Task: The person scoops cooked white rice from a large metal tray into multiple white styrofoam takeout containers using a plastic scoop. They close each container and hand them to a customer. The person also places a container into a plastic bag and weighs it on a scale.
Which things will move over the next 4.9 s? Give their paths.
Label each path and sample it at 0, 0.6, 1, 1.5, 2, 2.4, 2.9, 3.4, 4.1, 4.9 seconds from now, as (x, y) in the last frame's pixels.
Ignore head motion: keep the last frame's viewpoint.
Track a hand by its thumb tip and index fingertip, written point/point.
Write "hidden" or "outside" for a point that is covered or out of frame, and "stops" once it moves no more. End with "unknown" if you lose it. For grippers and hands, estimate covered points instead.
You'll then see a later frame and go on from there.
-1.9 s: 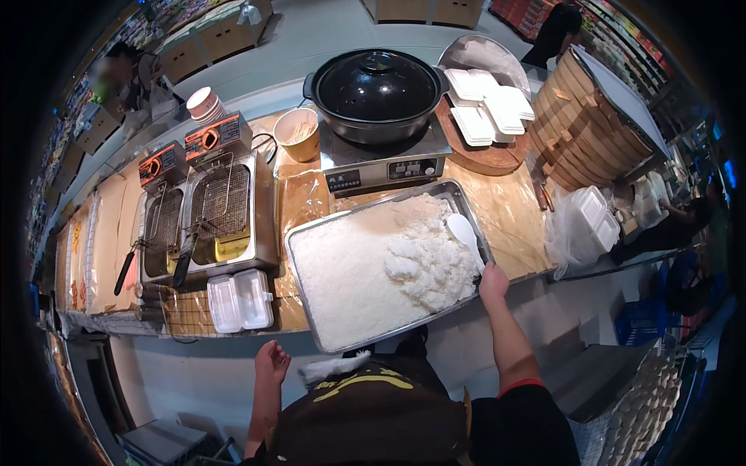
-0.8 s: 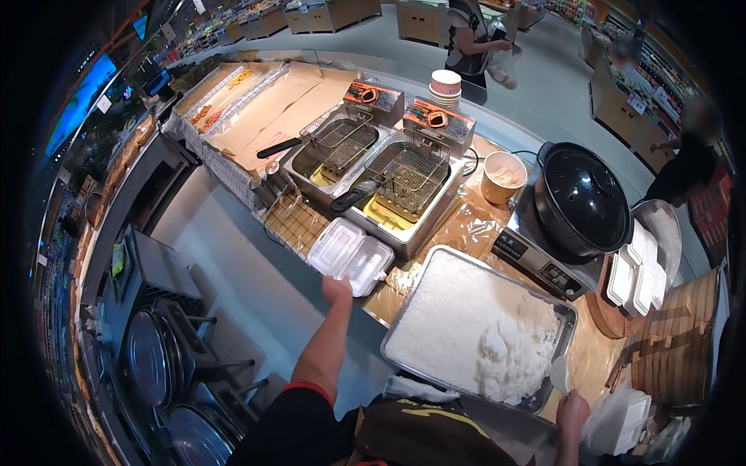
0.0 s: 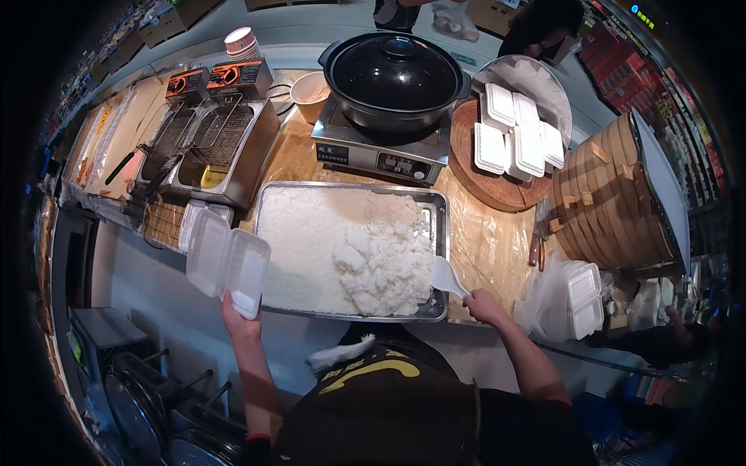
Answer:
white plastic rice scoop: (446, 278) (423, 283) (422, 282) (430, 269) (391, 257) (402, 291) (418, 267) (367, 271) (423, 270) (434, 270)
white styrofoam takeout container: (228, 261) (297, 278) (298, 277) (339, 266) (352, 244) (333, 242) (332, 242) (345, 246) (319, 254) (326, 270)
left hand: (228, 294)/(230, 285) (286, 306)/(281, 290) (295, 309)/(281, 298) (318, 282)/(319, 270) (319, 264)/(342, 247) (308, 270)/(331, 250) (303, 269)/(330, 248) (304, 269)/(337, 250) (285, 280)/(315, 258) (290, 289)/(318, 273)
right hand: (467, 298)/(467, 304) (432, 289)/(436, 300) (432, 289)/(436, 301) (446, 279)/(452, 287) (451, 275)/(436, 254) (465, 307)/(447, 296) (480, 297)/(467, 280) (429, 306)/(414, 292) (470, 303)/(461, 289) (457, 278)/(449, 278)

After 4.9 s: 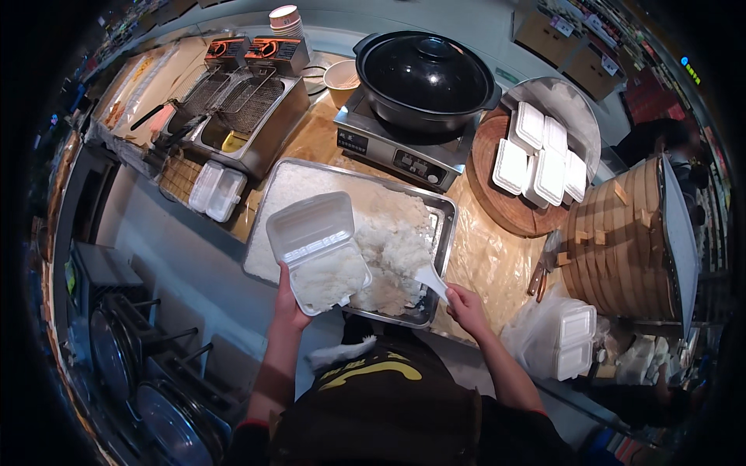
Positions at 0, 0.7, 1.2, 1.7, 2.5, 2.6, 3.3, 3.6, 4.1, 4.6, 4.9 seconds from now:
white plastic rice scoop: (428, 277) (387, 272) (378, 259) (388, 278) (369, 280) (362, 276) (362, 258) (421, 272) (421, 280) stops
white styrofoam takeout container: (321, 252) (333, 226) (334, 226) (324, 228) (316, 242) (321, 243) (322, 236) (311, 229) (340, 218) (374, 246) (373, 254)
left hand: (281, 262)/(313, 253) (299, 237)/(339, 228) (298, 239)/(334, 230) (286, 245)/(324, 235) (277, 260)/(316, 246) (281, 259)/(319, 247) (284, 251)/(320, 239) (273, 247)/(310, 234) (295, 237)/(337, 224) (335, 241)/(349, 224) (367, 271)/(362, 230)
right hand: (449, 290)/(441, 288) (430, 320)/(422, 299) (418, 308)/(412, 285) (433, 322)/(424, 303) (411, 328)/(405, 308) (407, 327)/(400, 305) (400, 318)/(397, 297) (434, 323)/(436, 306) (394, 279)/(396, 258) (399, 247)/(401, 224) (384, 252)/(397, 227)

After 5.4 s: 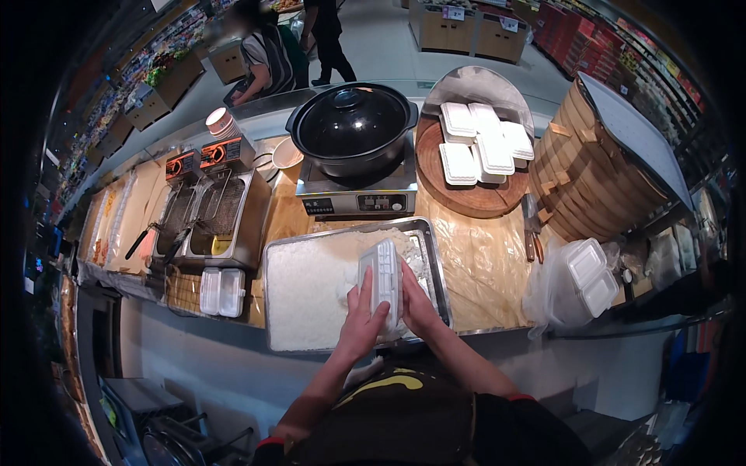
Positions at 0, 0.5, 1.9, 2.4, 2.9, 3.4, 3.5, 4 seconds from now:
white plastic rice scoop: (424, 289) (424, 289) (419, 301) (435, 279) (412, 272) (405, 279) (404, 279) (419, 276)
white styrofoam takeout container: (382, 284) (440, 223) (458, 154) stops
white styrofoam takeout container: (221, 291) (221, 291) (221, 291) (220, 296) (225, 292) (235, 300) (257, 300) (339, 285)
left hand: (384, 303)/(365, 270) (434, 244)/(420, 218) (342, 310)/(346, 309) (235, 306)/(236, 315) (230, 312)/(229, 318) (249, 332)/(232, 320) (271, 336)/(254, 319) (324, 301)/(327, 292)
right hand: (405, 272)/(395, 258) (451, 224)/(432, 220) (447, 332)/(447, 319) (467, 299)/(472, 296) (431, 284)/(435, 287) (414, 287)/(413, 293) (413, 287)/(411, 292) (433, 285)/(432, 290)

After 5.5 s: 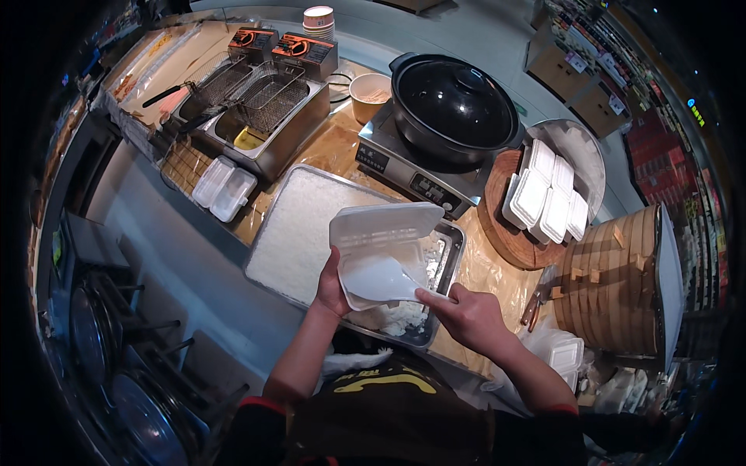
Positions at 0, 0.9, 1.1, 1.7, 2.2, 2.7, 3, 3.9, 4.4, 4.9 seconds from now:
white plastic rice scoop: (389, 283) (408, 292) (400, 293) (420, 283) (436, 292) (396, 312) (404, 319) (389, 275) (443, 281) (438, 324)
white styrofoam takeout container: (380, 252) (374, 260) (381, 264) (373, 257) (365, 246) (375, 243) (358, 242) (351, 247) (345, 239) (379, 236)
left hand: (329, 244)/(368, 238) (328, 256)/(365, 251) (329, 258)/(367, 252) (322, 258)/(361, 249) (320, 254)/(358, 243) (328, 249)/(368, 240) (318, 249)/(362, 242) (300, 257)/(344, 242) (290, 251)/(337, 237) (330, 241)/(374, 235)
right hand: (443, 313)/(423, 293) (456, 324)/(447, 306) (443, 328)/(435, 312) (449, 324)/(445, 306) (467, 338)/(465, 319) (424, 357)/(419, 337) (442, 371)/(440, 348) (410, 332)/(413, 312) (444, 338)/(450, 320) (410, 299)/(411, 281)

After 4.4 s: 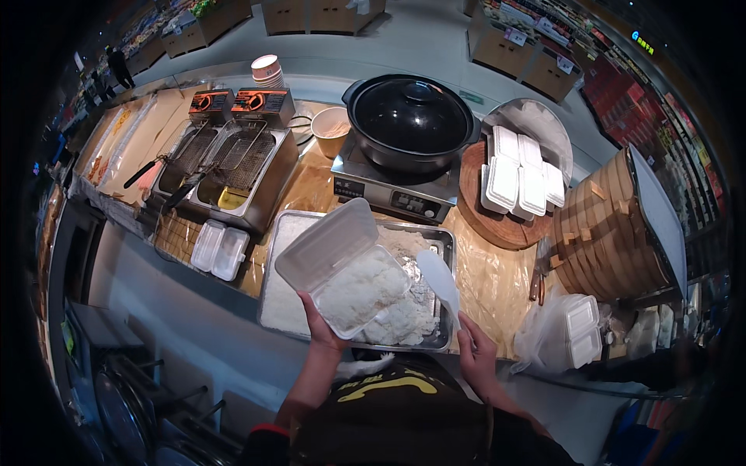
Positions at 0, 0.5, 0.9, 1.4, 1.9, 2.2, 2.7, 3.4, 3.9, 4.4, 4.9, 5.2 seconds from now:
white plastic rice scoop: (441, 282) (449, 322) (449, 322) (449, 322) (449, 322) (449, 322) (449, 322) (449, 322) (449, 322) (422, 294) (446, 257) (420, 253)
white styrofoam takeout container: (343, 268) (365, 257) (426, 276) (446, 283) (482, 272) (497, 252) (539, 161) (532, 149) (536, 145) stops
white styrofoam takeout container: (219, 249) (219, 249) (219, 249) (219, 249) (219, 249) (219, 249) (219, 249) (219, 249) (219, 249) (221, 249) (205, 248) (235, 277)
left hand: (297, 292)/(335, 269) (330, 274)/(368, 258) (384, 275)/(392, 263) (448, 299)/(424, 261) (470, 295)/(458, 261) (484, 280)/(472, 250) (464, 261)/(459, 246) (358, 307)/(355, 299) (223, 275)/(220, 284) (221, 269)/(220, 275) (205, 273)/(201, 268) (235, 314)/(226, 299)
right hand: (458, 332)/(458, 315) (417, 307)/(414, 291) (439, 275)/(430, 257) (447, 280)/(447, 260) (497, 267)/(468, 256) (496, 275)/(488, 262) (543, 176)/(543, 172) (543, 158)/(549, 167) (441, 342)/(452, 327) (428, 336)/(440, 326) (461, 283)/(466, 282) (433, 275)/(436, 285)

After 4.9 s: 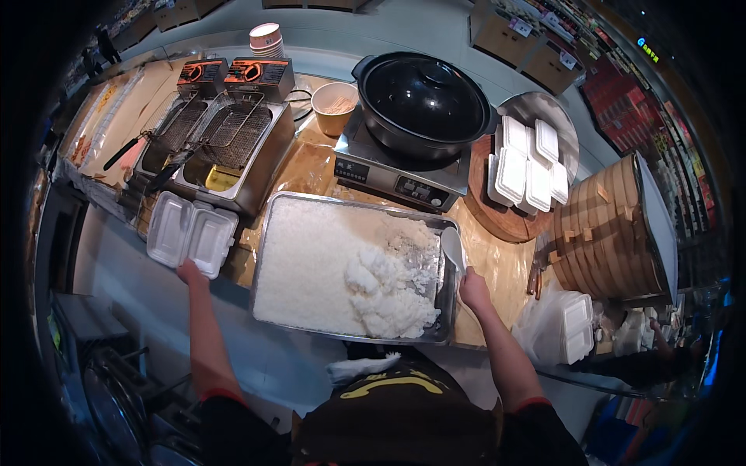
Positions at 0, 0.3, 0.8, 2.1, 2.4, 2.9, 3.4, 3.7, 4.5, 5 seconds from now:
white plastic rice scoop: (453, 249) (426, 244) (420, 265) (461, 285) (414, 280) (448, 278) (407, 281) (437, 289) (436, 273) (422, 286)
white styrofoam takeout container: (191, 234) (227, 270) (305, 282) (330, 278) (324, 300) (348, 283) (376, 257) (371, 257) (354, 259) (319, 291)
left hand: (190, 259)/(186, 254) (226, 308)/(214, 290) (290, 319)/(276, 302) (289, 298)/(313, 278) (278, 325)/(300, 303) (300, 303)/(325, 284) (325, 267)/(358, 253) (326, 266)/(363, 250) (306, 276)/(339, 258) (271, 313)/(299, 291)
right hand: (463, 275)/(467, 274) (434, 265)/(435, 275) (415, 272)/(418, 281) (476, 291)/(478, 296) (419, 285)/(422, 292) (451, 285)/(447, 291) (443, 294)/(430, 277) (475, 303)/(459, 289) (475, 298)/(463, 281) (436, 295)/(426, 293)

